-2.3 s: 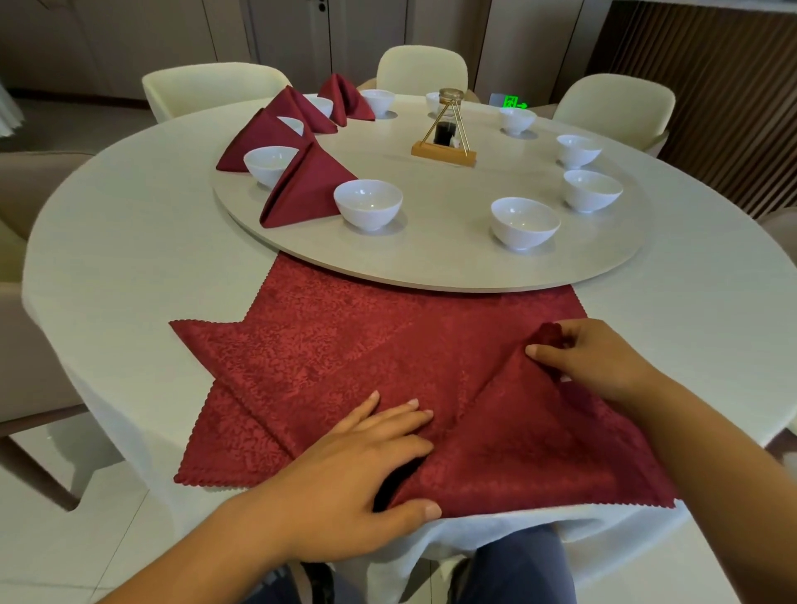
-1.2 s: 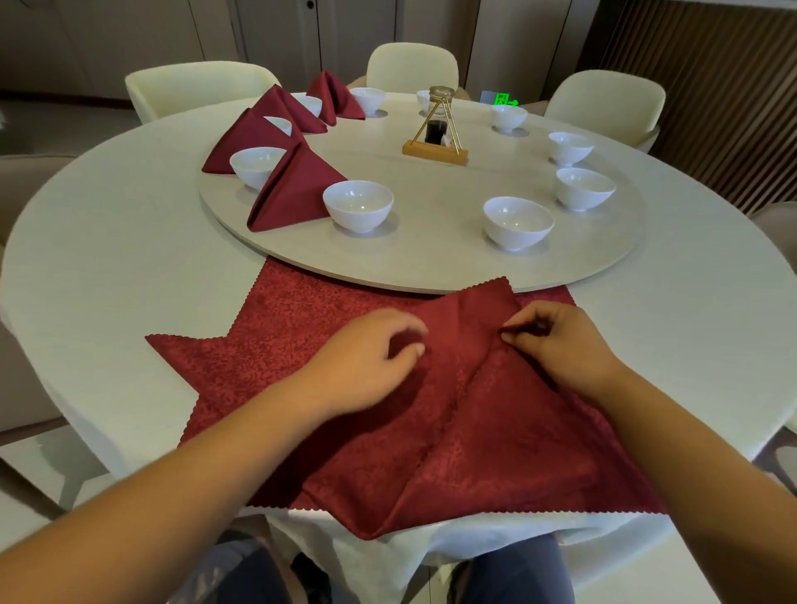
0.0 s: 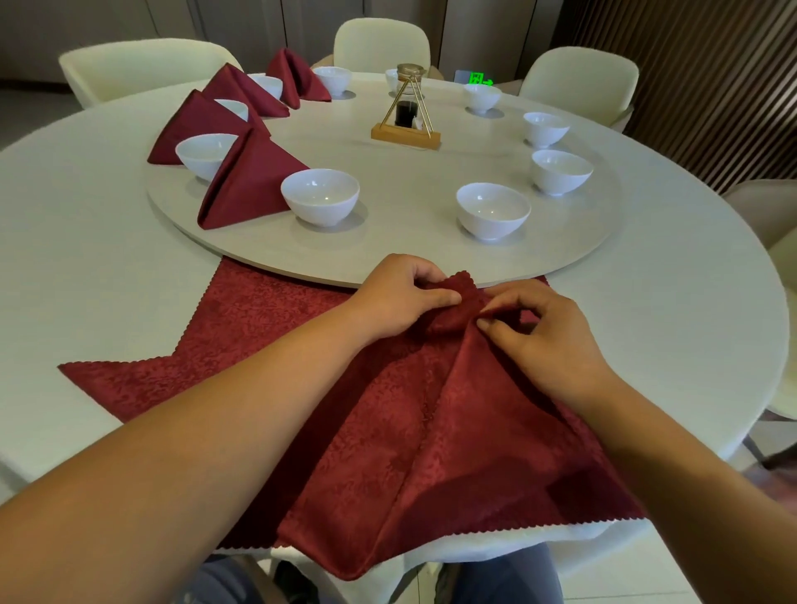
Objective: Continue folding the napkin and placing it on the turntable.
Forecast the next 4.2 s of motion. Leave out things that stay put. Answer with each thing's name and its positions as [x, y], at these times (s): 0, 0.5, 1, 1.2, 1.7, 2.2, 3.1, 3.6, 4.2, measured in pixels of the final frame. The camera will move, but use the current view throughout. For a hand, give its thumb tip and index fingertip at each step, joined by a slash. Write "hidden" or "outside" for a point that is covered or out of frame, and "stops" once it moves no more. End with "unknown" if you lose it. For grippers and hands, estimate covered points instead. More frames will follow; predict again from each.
red cloth napkin: [417, 426] [414, 417] [413, 413] [417, 418] [424, 411] [432, 429] [373, 387] [378, 395] [393, 399]
left hand: [456, 297]/[451, 296] [450, 288]/[438, 289] [425, 366]/[434, 343] [426, 372]/[436, 341] [435, 384]/[432, 335] [453, 395]/[439, 358] [448, 442]/[450, 385] [441, 494]/[444, 401] [446, 501]/[458, 416]
right hand: [481, 321]/[479, 314] [482, 321]/[484, 321] [493, 324]/[490, 320] [526, 340]/[519, 331] [640, 343]/[636, 352] [579, 343]/[562, 363] [433, 289]/[450, 290] [483, 344]/[536, 360] [526, 410]/[545, 403]

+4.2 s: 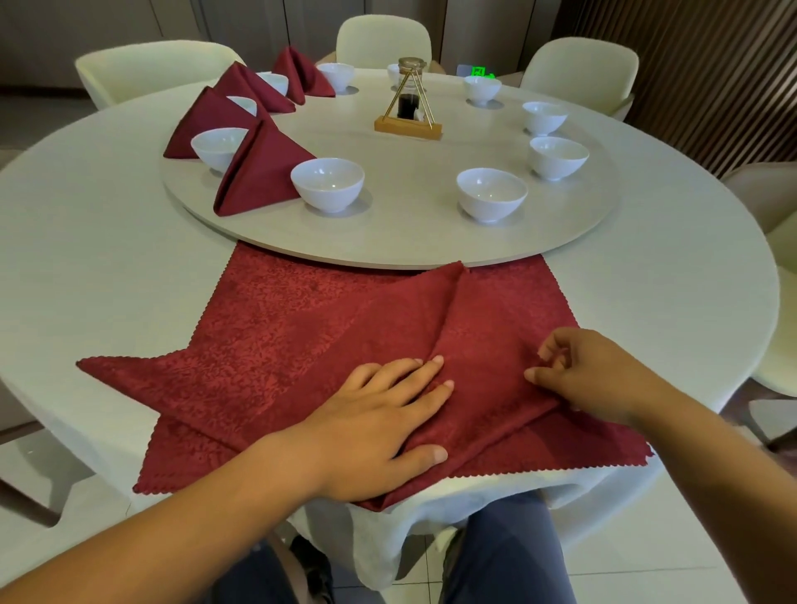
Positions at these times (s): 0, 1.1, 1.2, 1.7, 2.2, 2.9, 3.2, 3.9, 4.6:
red cloth napkin: [398, 364] [401, 368] [400, 368] [381, 379] [378, 379] [437, 384] [469, 376] [469, 363] [376, 359]
left hand: [448, 447]/[459, 376] [447, 444]/[441, 371] [443, 444]/[433, 406] [396, 515]/[406, 494] [413, 492]/[422, 470] [358, 447]/[372, 435] [404, 354]/[423, 356] [401, 331]/[378, 316] [278, 373]/[287, 363]
right hand: [523, 373]/[540, 366] [511, 414]/[494, 368] [471, 425]/[449, 398] [432, 455]/[425, 449] [430, 477]/[421, 476] [499, 481]/[509, 485] [538, 470]/[561, 476] [522, 443]/[528, 428] [422, 396]/[413, 392]

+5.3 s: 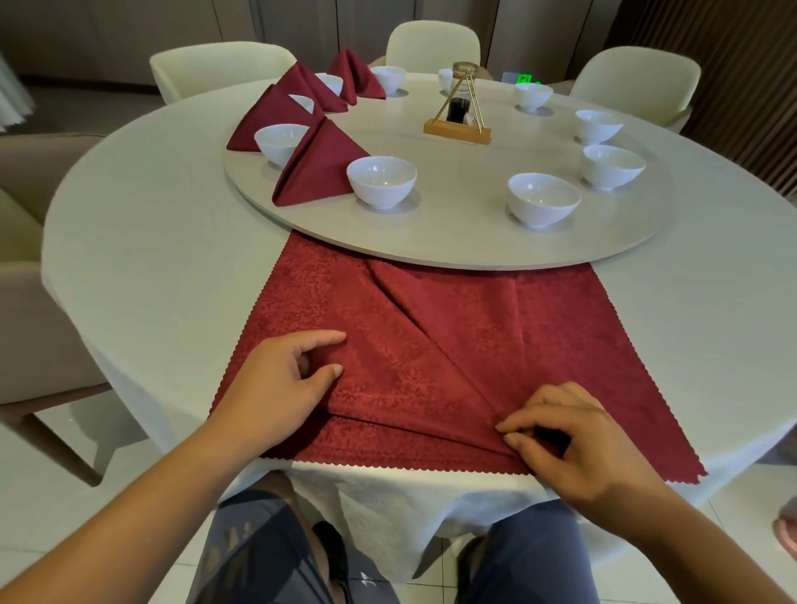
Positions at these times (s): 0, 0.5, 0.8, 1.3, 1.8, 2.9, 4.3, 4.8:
red cloth napkin: [423, 359] [421, 348] [421, 362] [427, 356] [426, 356] [431, 358] [478, 390] [469, 345]
left hand: [341, 366]/[352, 334] [477, 421]/[453, 379] [370, 398]/[372, 338] [390, 405]/[406, 334] [405, 331]/[396, 289] [463, 432]/[464, 424] [401, 358]/[418, 319] [380, 322]/[385, 306]
right hand: [508, 442]/[497, 435] [509, 442]/[500, 439] [511, 444]/[498, 438] [481, 450]/[464, 403] [483, 444]/[469, 399] [487, 441]/[470, 401] [550, 376]/[542, 376] [537, 318]/[541, 304]

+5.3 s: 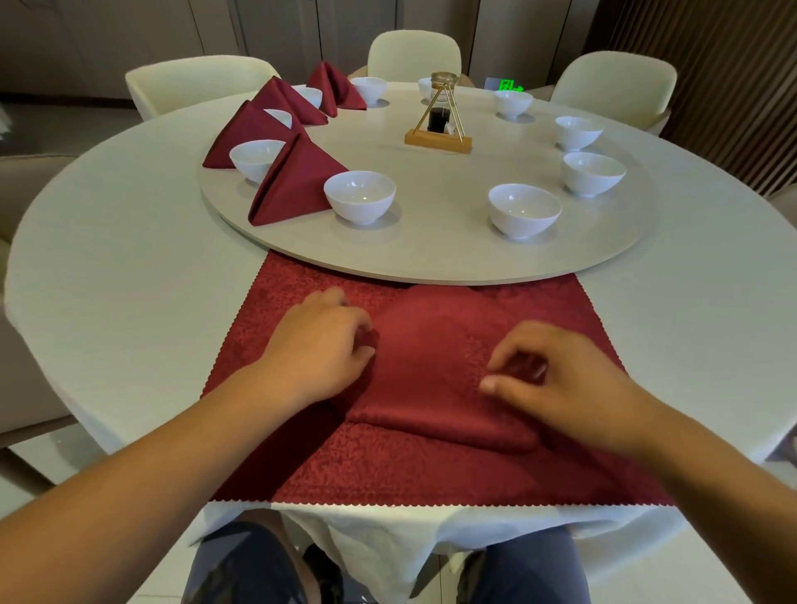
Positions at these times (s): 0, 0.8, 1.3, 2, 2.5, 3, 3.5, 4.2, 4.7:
red cloth napkin: [438, 371] [446, 355] [450, 354] [454, 414] [440, 402] [435, 391] [440, 392] [440, 393] [445, 398]
left hand: [378, 347]/[376, 331] [420, 377]/[426, 369] [415, 381]/[420, 365] [424, 424]/[431, 377] [413, 369]/[408, 346] [420, 368]/[392, 326] [429, 368]/[428, 362] [454, 428]/[447, 371] [457, 428]/[447, 373]
right hand: [486, 388]/[494, 377] [488, 382]/[474, 367] [503, 379]/[491, 365] [478, 410]/[468, 414] [475, 366]/[456, 370] [453, 354]/[439, 336] [445, 357]/[433, 345] [466, 474]/[462, 414] [558, 471]/[554, 415]

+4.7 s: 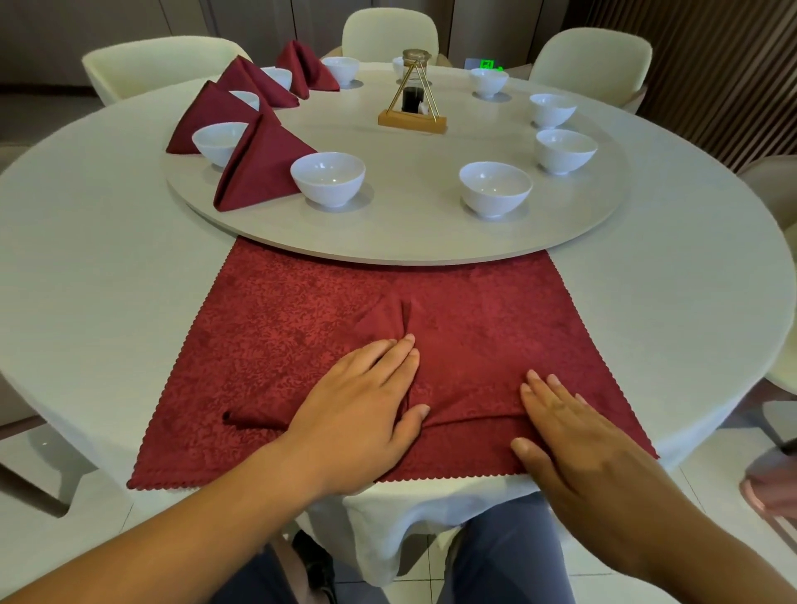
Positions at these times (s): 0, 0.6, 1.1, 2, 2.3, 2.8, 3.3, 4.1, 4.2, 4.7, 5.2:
red cloth napkin: [413, 376] [405, 373] [402, 376] [405, 378] [415, 375] [409, 375] [408, 376] [409, 384] [399, 377] [378, 381] [378, 378]
left hand: [424, 404]/[417, 352] [392, 451]/[392, 414] [388, 469]/[389, 400] [418, 386]/[427, 336] [408, 345]/[410, 301] [374, 364]/[396, 363] [419, 422]/[427, 388] [394, 394]/[409, 393] [371, 387]/[397, 379] [344, 335]/[320, 306] [343, 353]/[358, 305]
right hand: [522, 441]/[521, 388] [421, 428]/[407, 408] [406, 454]/[403, 419] [434, 450]/[407, 425] [435, 453]/[404, 422] [419, 462]/[402, 414] [499, 411]/[492, 404] [445, 455]/[422, 352] [444, 423]/[433, 358] [430, 363]/[423, 369] [429, 365]/[408, 355]

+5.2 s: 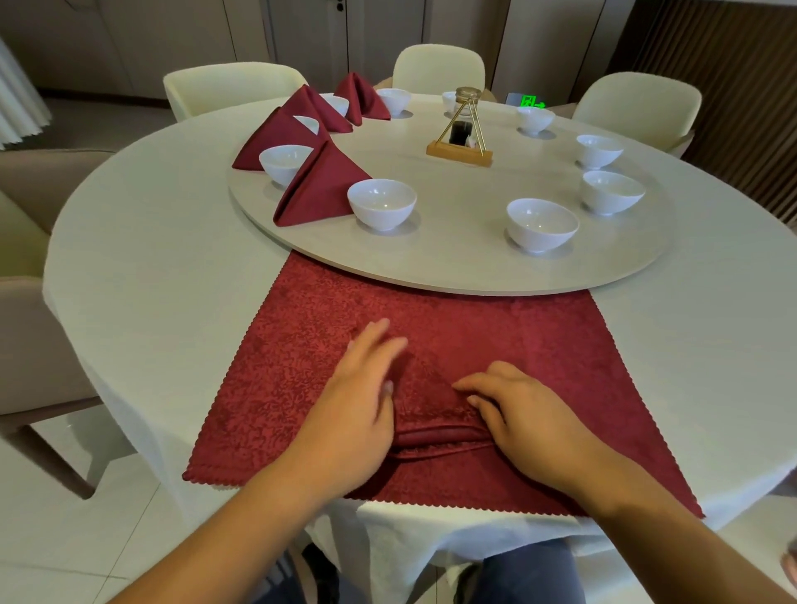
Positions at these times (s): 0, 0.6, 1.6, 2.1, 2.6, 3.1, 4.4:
red cloth napkin: [421, 401] [416, 405] [411, 410] [401, 400] [426, 371] [455, 402] [457, 226]
left hand: [392, 373]/[409, 329] [415, 429]/[410, 373] [389, 383]/[379, 322] [354, 385]/[365, 375] [372, 360]/[383, 331] [434, 345]/[449, 325] [461, 188]/[464, 179]
right hand: [470, 394]/[449, 381] [425, 457]/[428, 402] [487, 463]/[461, 401] [413, 475]/[404, 435] [447, 364]/[453, 368] [467, 355]/[465, 317] [465, 179]/[475, 183]

